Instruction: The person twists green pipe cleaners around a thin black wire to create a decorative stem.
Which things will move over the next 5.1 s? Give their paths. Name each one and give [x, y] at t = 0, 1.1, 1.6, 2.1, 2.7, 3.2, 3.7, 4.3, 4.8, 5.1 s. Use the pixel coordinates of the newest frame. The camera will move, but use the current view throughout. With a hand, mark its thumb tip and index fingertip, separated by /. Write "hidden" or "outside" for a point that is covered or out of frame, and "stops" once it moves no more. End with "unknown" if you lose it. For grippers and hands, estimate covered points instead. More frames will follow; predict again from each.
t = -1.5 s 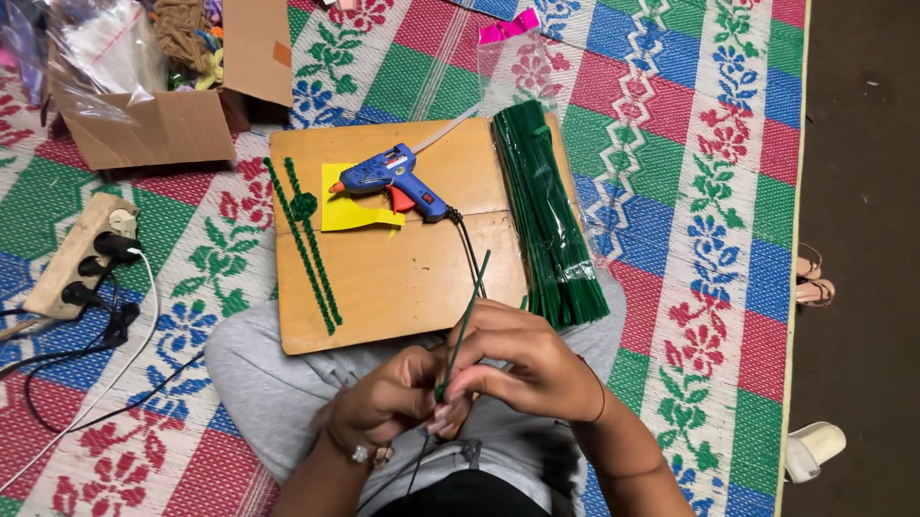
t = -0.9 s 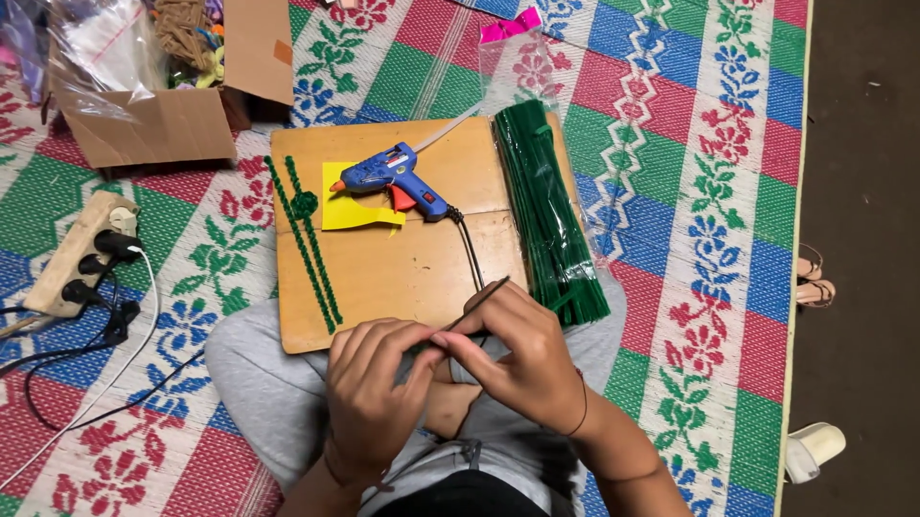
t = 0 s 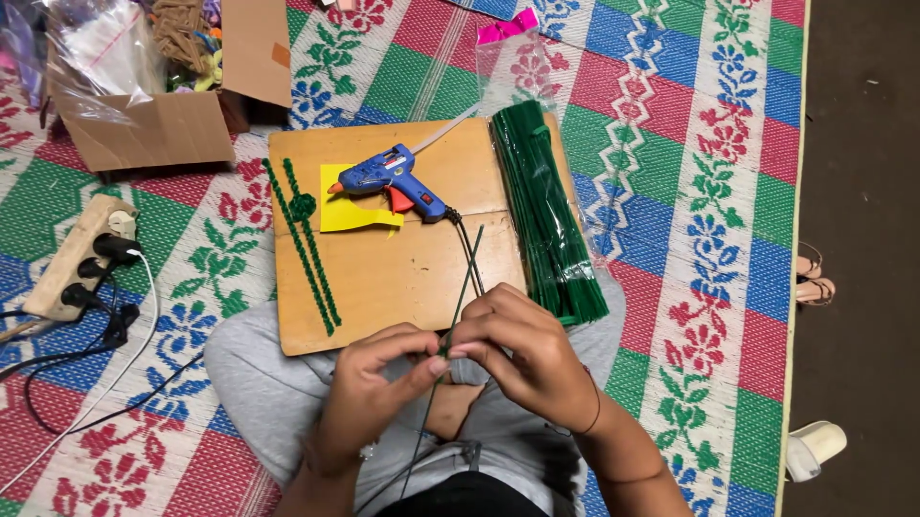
thin wire stem wrapped with green pipe cleaner: [444, 350] [440, 332] [442, 330] [450, 341] [452, 324] [456, 348] [458, 332] [451, 334] [451, 351] [453, 346]
left hand: [442, 370]/[441, 356] [443, 341]/[431, 316] [444, 339]/[438, 328] [451, 351]/[460, 356] [451, 334]/[443, 316] [453, 361]/[459, 369] [466, 350]/[442, 314] [458, 348]/[455, 336] [446, 360]/[449, 376] [449, 366]/[443, 372]
right hand: [455, 351]/[456, 351] [443, 326]/[452, 318] [450, 324]/[450, 321] [460, 330]/[458, 330] [460, 317]/[465, 310] [468, 332]/[467, 334] [463, 321]/[468, 315] [464, 323]/[462, 321] [464, 335]/[462, 336] [469, 330]/[467, 330]

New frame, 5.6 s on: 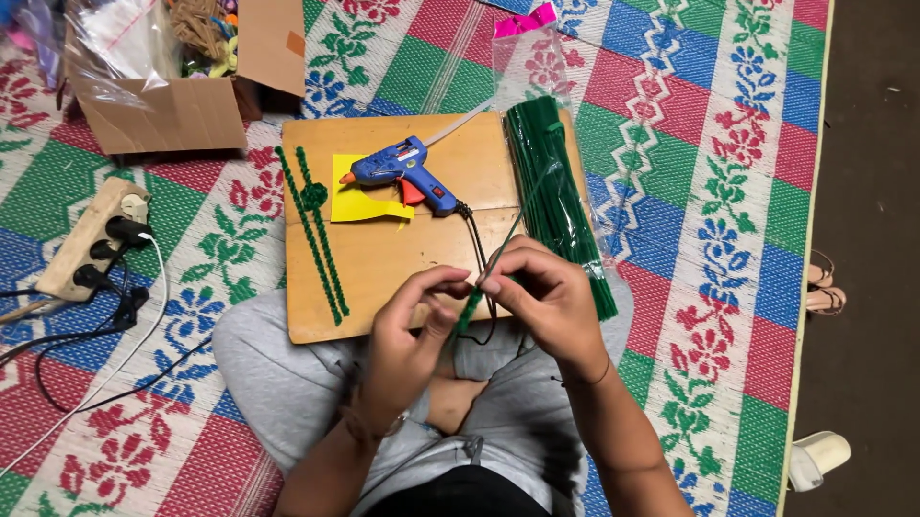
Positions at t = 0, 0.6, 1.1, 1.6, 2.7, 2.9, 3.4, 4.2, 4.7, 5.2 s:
thin wire stem wrapped with green pipe cleaner: [470, 307] [469, 308] [469, 344] [460, 301] [453, 303] [453, 299] [466, 343] [465, 318] [465, 351] [468, 318]
left hand: [457, 308]/[467, 269] [472, 315]/[477, 325] [460, 352]/[470, 365] [457, 314]/[452, 301] [453, 317]/[443, 295] [449, 312]/[446, 291] [466, 352]/[469, 335] [451, 327]/[456, 313] [463, 352]/[479, 359] [474, 321]/[464, 311]
right hand: [484, 281]/[485, 284] [478, 288]/[477, 294] [479, 327]/[481, 322] [470, 297]/[473, 293] [457, 301]/[464, 296] [460, 297]/[465, 292] [472, 323]/[472, 321] [475, 316]/[476, 317] [471, 345]/[477, 347] [475, 310]/[481, 311]

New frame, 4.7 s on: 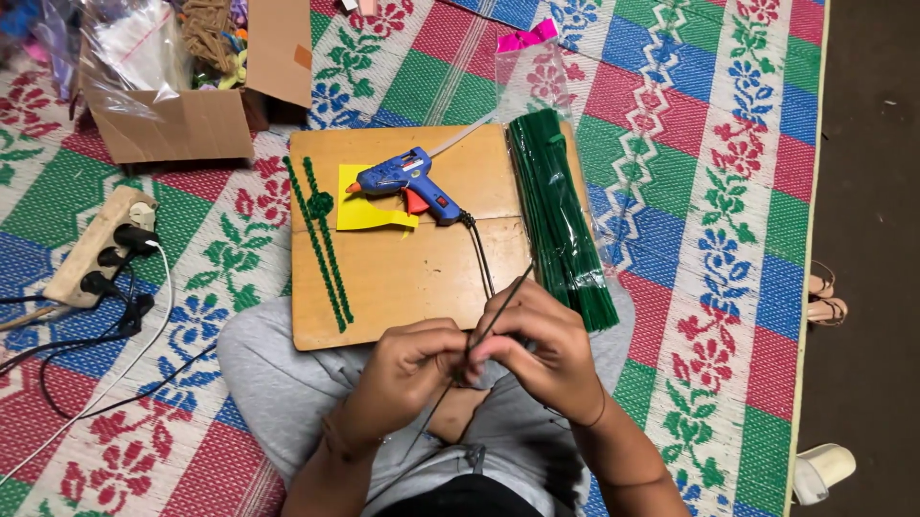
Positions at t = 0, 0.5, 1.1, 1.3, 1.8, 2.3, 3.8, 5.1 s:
thin wire stem wrapped with green pipe cleaner: [466, 353] [468, 320] [475, 347] [474, 367] [469, 375] [468, 308] [459, 325] [448, 317]
left hand: [464, 355]/[480, 362] [474, 323]/[465, 314] [472, 355]/[482, 358] [474, 378]/[476, 387] [471, 387]/[461, 391] [478, 317]/[465, 306] [469, 312]/[477, 318] [461, 282]/[470, 294]
right hand: [472, 348]/[478, 349] [475, 313]/[481, 314] [481, 343]/[486, 343] [482, 366]/[487, 362] [481, 363]/[475, 369] [482, 303]/[483, 303] [466, 297]/[473, 300] [457, 265]/[466, 267]

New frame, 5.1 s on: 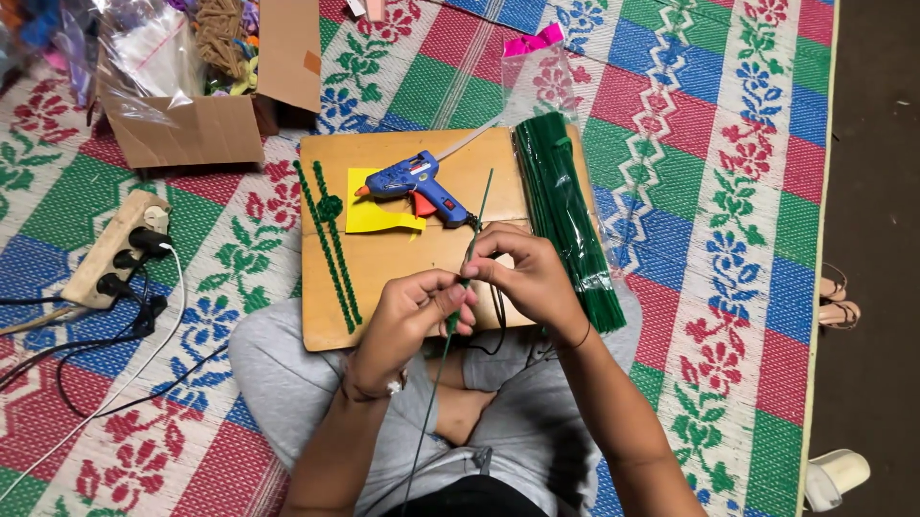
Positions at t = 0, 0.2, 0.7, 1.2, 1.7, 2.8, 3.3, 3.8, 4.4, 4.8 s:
thin wire stem wrapped with green pipe cleaner: [453, 319] [455, 316] [461, 277] [456, 328] [455, 292] [454, 359] [457, 325] [453, 296] [459, 332] [462, 352]
left hand: [465, 285]/[474, 296] [462, 289]/[471, 309] [473, 275]/[465, 266] [459, 316]/[466, 316] [469, 298]/[461, 283] [456, 359]/[459, 362] [455, 306]/[470, 298] [465, 290]/[466, 288] [465, 320]/[465, 329] [465, 357]/[473, 353]
right hand: [461, 268]/[470, 270] [463, 271]/[472, 276] [459, 257]/[475, 261] [459, 301]/[471, 300] [451, 274]/[472, 279] [458, 347]/[462, 347] [462, 297]/[472, 292] [456, 282]/[465, 283] [460, 317]/[464, 312] [468, 347]/[471, 339]

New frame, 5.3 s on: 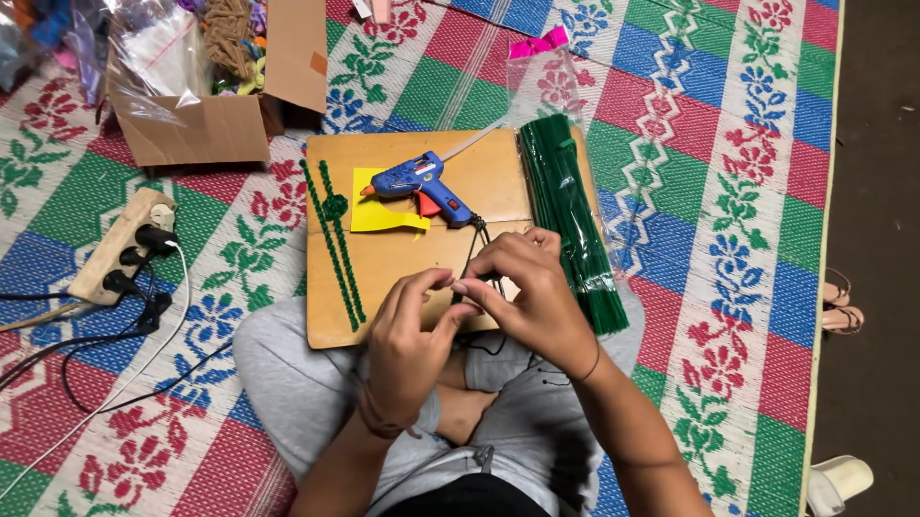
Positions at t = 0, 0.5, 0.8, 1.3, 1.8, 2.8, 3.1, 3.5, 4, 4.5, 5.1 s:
thin wire stem wrapped with green pipe cleaner: [457, 294] [452, 301] [460, 304] [463, 334] [464, 343] [460, 328] [460, 322] [460, 308] [457, 320] [461, 314] [471, 303]
left hand: [477, 302]/[449, 270] [465, 296]/[461, 304] [465, 301]/[472, 303] [468, 330]/[473, 352] [464, 334]/[475, 344] [465, 300]/[475, 310] [467, 320]/[457, 326] [474, 303]/[463, 277] [461, 292]/[475, 295] [469, 289]/[479, 290] [477, 293]/[478, 287]
right hand: [457, 284]/[466, 282] [453, 286]/[463, 289] [454, 289]/[465, 291] [464, 320]/[471, 315] [470, 320]/[476, 314] [463, 286]/[474, 284] [464, 294]/[472, 294] [468, 269]/[481, 268] [464, 283]/[477, 283] stops

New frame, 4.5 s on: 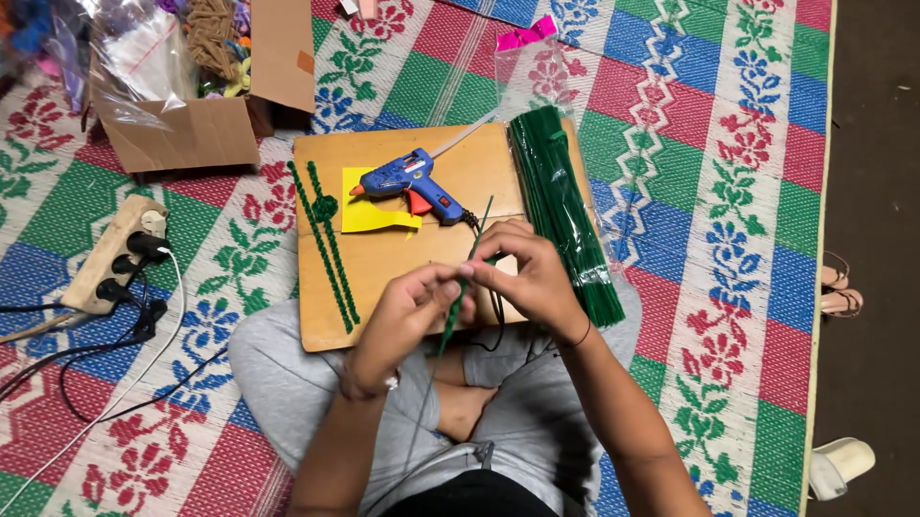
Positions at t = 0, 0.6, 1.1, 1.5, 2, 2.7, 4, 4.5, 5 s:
thin wire stem wrapped with green pipe cleaner: [453, 310] [462, 299] [465, 331] [466, 292] [468, 300] [466, 320] [470, 300] [486, 326] [489, 340]
left hand: [460, 285]/[471, 285] [468, 289]/[469, 283] [475, 324]/[482, 325] [485, 294]/[464, 270] [470, 289]/[473, 285] [473, 295]/[488, 299] [472, 287]/[484, 292] [491, 319]/[495, 340] [494, 317]/[501, 335]
right hand: [462, 269]/[472, 268] [457, 275]/[466, 273] [465, 310]/[476, 305] [459, 274]/[475, 270] [462, 283]/[476, 281] [467, 289]/[483, 281] [463, 294]/[487, 282] [482, 326]/[499, 310] [482, 325]/[502, 309]

